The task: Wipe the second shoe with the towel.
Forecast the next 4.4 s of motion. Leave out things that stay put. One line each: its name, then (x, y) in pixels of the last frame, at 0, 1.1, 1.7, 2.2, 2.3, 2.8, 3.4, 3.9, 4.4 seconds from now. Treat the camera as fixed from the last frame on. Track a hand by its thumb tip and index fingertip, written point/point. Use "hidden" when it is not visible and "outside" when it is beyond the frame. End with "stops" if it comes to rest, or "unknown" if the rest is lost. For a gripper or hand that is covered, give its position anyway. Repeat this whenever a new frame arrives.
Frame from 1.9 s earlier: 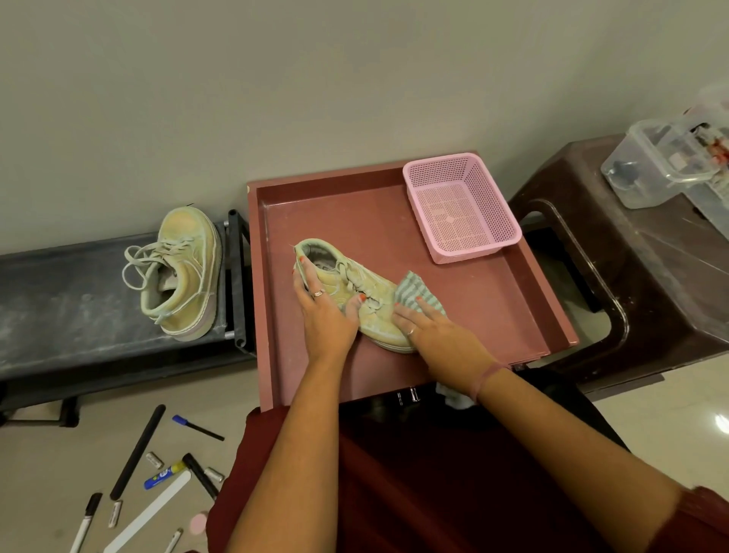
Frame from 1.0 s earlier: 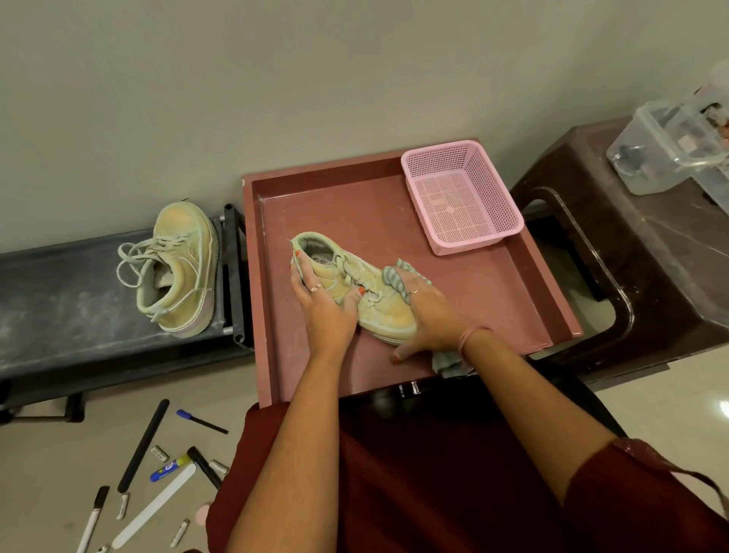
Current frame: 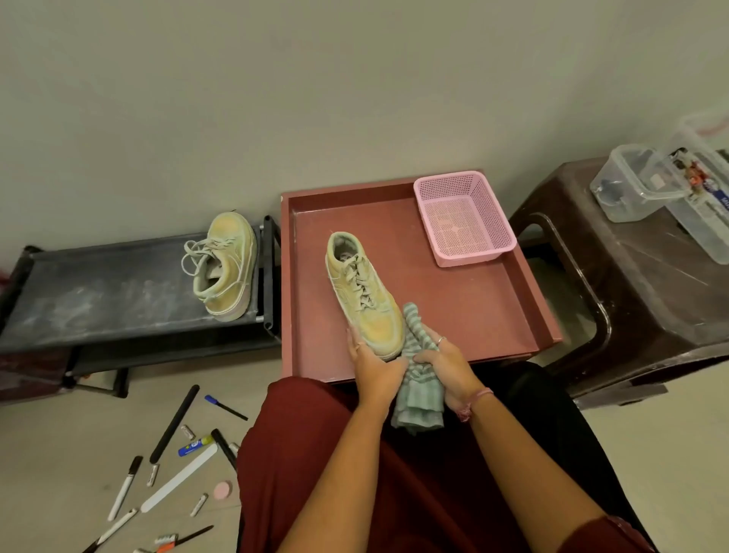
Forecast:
pale yellow sneaker: (364, 294) (352, 306) (336, 307) (332, 301) (331, 300) (324, 304) (327, 306) (329, 303) (331, 301)
green striped towel: (419, 371) (391, 334) (393, 309) (412, 313) (410, 303) (388, 286) (360, 292) (385, 296) (392, 297)
left hand: (410, 360)/(355, 324) (333, 323)/(316, 327) (322, 313)/(295, 299) (299, 313)/(285, 297) (300, 312)/(285, 297) (302, 310)/(283, 295) (305, 311)/(284, 297) (295, 311)/(281, 298) (293, 312)/(281, 304)
right hand: (412, 363)/(411, 324) (394, 353)/(384, 291) (385, 321)/(355, 291) (422, 300)/(411, 279) (409, 285)/(397, 272) (395, 314)/(367, 280) (357, 315)/(341, 301) (390, 340)/(374, 287) (404, 324)/(394, 275)

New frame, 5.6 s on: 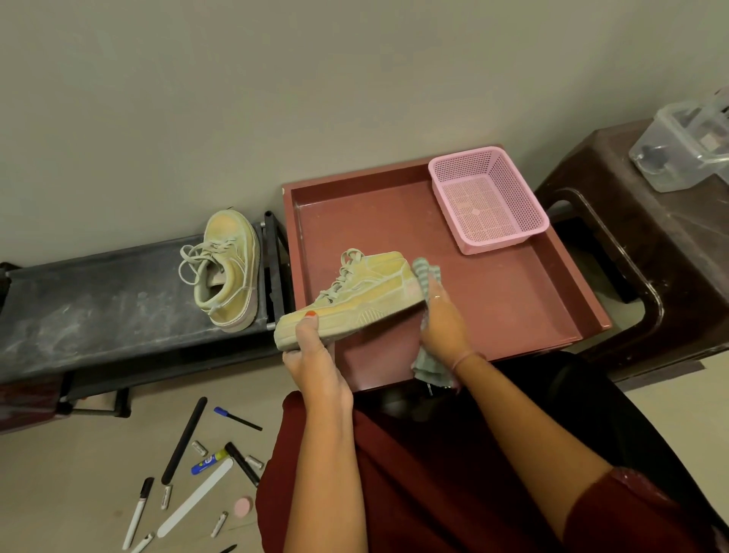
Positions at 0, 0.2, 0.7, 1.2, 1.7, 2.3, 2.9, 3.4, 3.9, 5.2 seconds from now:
green striped towel: (427, 319) (421, 319) (441, 312) (404, 258) (371, 287) (365, 304) (442, 333) (437, 288) (411, 282) (392, 270)
left hand: (314, 317)/(307, 317) (316, 317)/(308, 316) (325, 316)/(309, 306) (338, 309)/(313, 301) (326, 311)/(313, 307) (318, 311)/(320, 313) (340, 301)/(305, 316) (339, 303)/(304, 326) (348, 311)/(307, 318) (362, 306)/(308, 300)
right hand: (439, 323)/(424, 271) (431, 317)/(423, 266) (433, 291)/(406, 253) (422, 299)/(387, 251) (402, 338)/(370, 292) (373, 354)/(350, 303) (432, 311)/(425, 264) (439, 316)/(423, 271) (425, 314)/(399, 261) (411, 321)/(368, 274)

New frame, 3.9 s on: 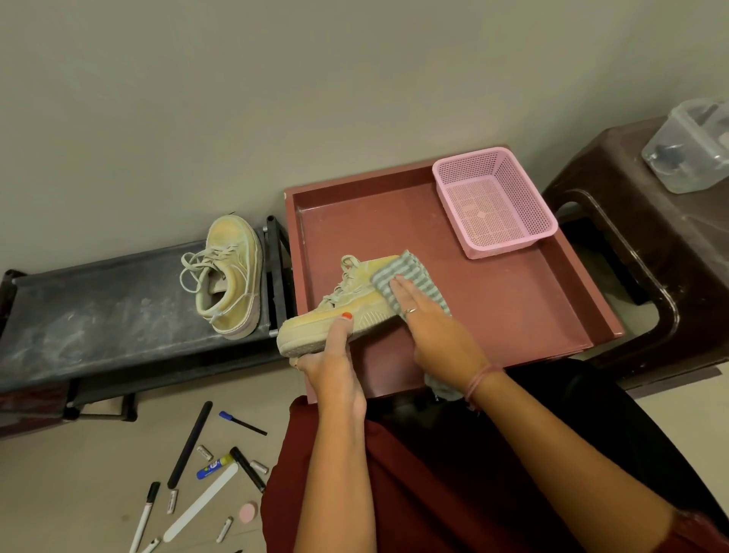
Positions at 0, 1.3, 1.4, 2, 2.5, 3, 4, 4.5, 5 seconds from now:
pale yellow sneaker: (357, 303) (359, 302) (359, 299) (374, 292) (422, 284) (457, 295) (437, 325) (429, 314) (415, 299)
green striped towel: (415, 290) (395, 278) (423, 286) (455, 330) (493, 322) (519, 347) (476, 280) (483, 314) (464, 315)
left hand: (351, 320)/(310, 327) (364, 316)/(310, 308) (363, 314)/(309, 308) (343, 318)/(315, 302) (393, 323)/(311, 317) (475, 351)/(424, 250) (476, 359)/(417, 280) (441, 344)/(399, 277) (417, 331)/(394, 291)
right hand: (429, 322)/(403, 268) (415, 330)/(370, 282) (434, 326)/(401, 274) (438, 300)/(416, 268) (459, 295)/(473, 249) (485, 343)/(476, 254) (482, 355)/(451, 293) (467, 375)/(428, 328) (454, 387)/(411, 340)

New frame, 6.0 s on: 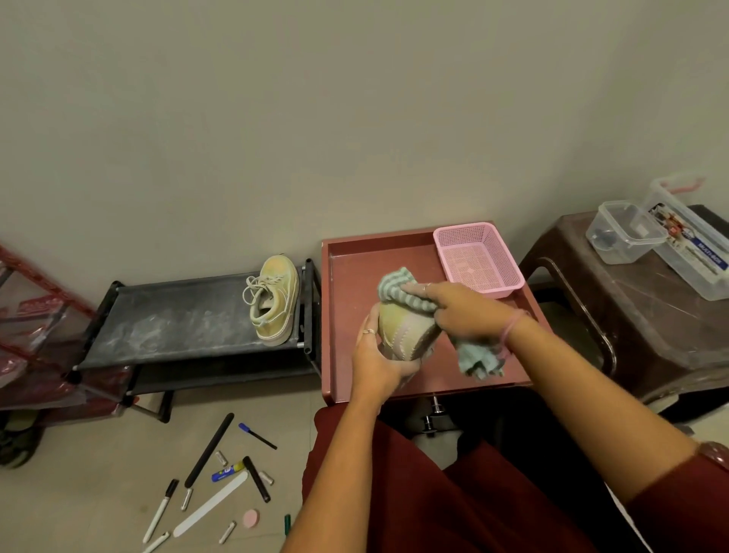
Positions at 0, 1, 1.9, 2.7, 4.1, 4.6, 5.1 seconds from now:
pale yellow sneaker: (406, 326) (425, 330) (421, 334) (412, 322) (407, 326) (409, 330) (391, 342)
green striped towel: (439, 314) (461, 322) (446, 306) (438, 308) (461, 344) (449, 334) (410, 319)
left hand: (425, 365)/(388, 306) (435, 377)/(411, 310) (442, 373)/(413, 306) (433, 364)/(401, 297) (442, 361)/(388, 297) (433, 364)/(402, 321) (424, 367)/(386, 319)
right hand: (439, 308)/(401, 285) (454, 317)/(408, 277) (460, 342)/(437, 304) (452, 343)/(426, 295) (453, 329)/(408, 295) (430, 316)/(400, 296) (419, 355)/(394, 305)

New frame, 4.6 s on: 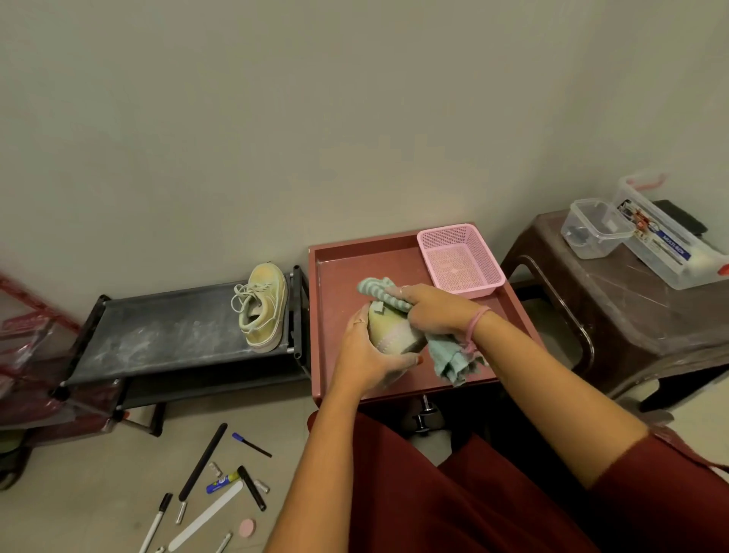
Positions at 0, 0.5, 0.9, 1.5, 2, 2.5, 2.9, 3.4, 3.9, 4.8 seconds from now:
pale yellow sneaker: (393, 328) (376, 341) (374, 335) (371, 347) (367, 338) (379, 334) (379, 335) (378, 337) (374, 340) (344, 352)
green striped towel: (431, 331) (393, 318) (402, 326) (378, 318) (387, 318) (399, 313) (401, 321) (401, 325) (415, 376) (345, 324)
left hand: (417, 360)/(386, 321) (408, 364)/(371, 319) (404, 366)/(364, 309) (396, 369)/(364, 321) (390, 365)/(367, 314) (407, 360)/(383, 306) (404, 358)/(381, 305) (394, 354)/(379, 313) (392, 370)/(355, 315) (347, 334)/(312, 310)
right hand: (412, 315)/(383, 296) (403, 352)/(378, 306) (411, 363)/(390, 310) (404, 350)/(365, 309) (409, 360)/(383, 311) (418, 362)/(393, 310) (409, 358)/(382, 322) (404, 358)/(373, 330) (410, 370)/(394, 319) (370, 368)/(337, 318)

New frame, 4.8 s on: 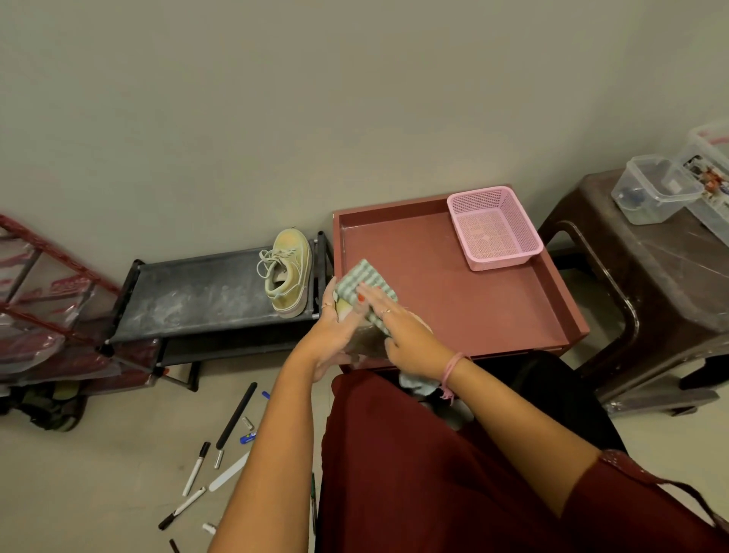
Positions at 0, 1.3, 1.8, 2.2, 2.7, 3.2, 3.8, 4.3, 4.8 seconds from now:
pale yellow sneaker: (370, 319) (373, 310) (377, 317) (383, 314) (394, 309) (402, 301) (412, 306) stops
green striped towel: (371, 292) (413, 317) (419, 294) (431, 314) (458, 325) (425, 274) (428, 276) (419, 279) (436, 249)
left hand: (374, 302)/(338, 276) (376, 310)/(341, 303) (379, 321)/(347, 316) (388, 325)/(352, 309) (403, 328)/(365, 305) (421, 338)/(379, 299) (422, 357)/(393, 320) stops
right hand: (397, 336)/(364, 286) (410, 347)/(406, 294) (429, 327)/(414, 283) (428, 329)/(414, 293) (441, 301)/(420, 278) (439, 298)/(413, 270) (432, 293)/(411, 276) (424, 289)/(410, 292) (447, 270)/(416, 256)

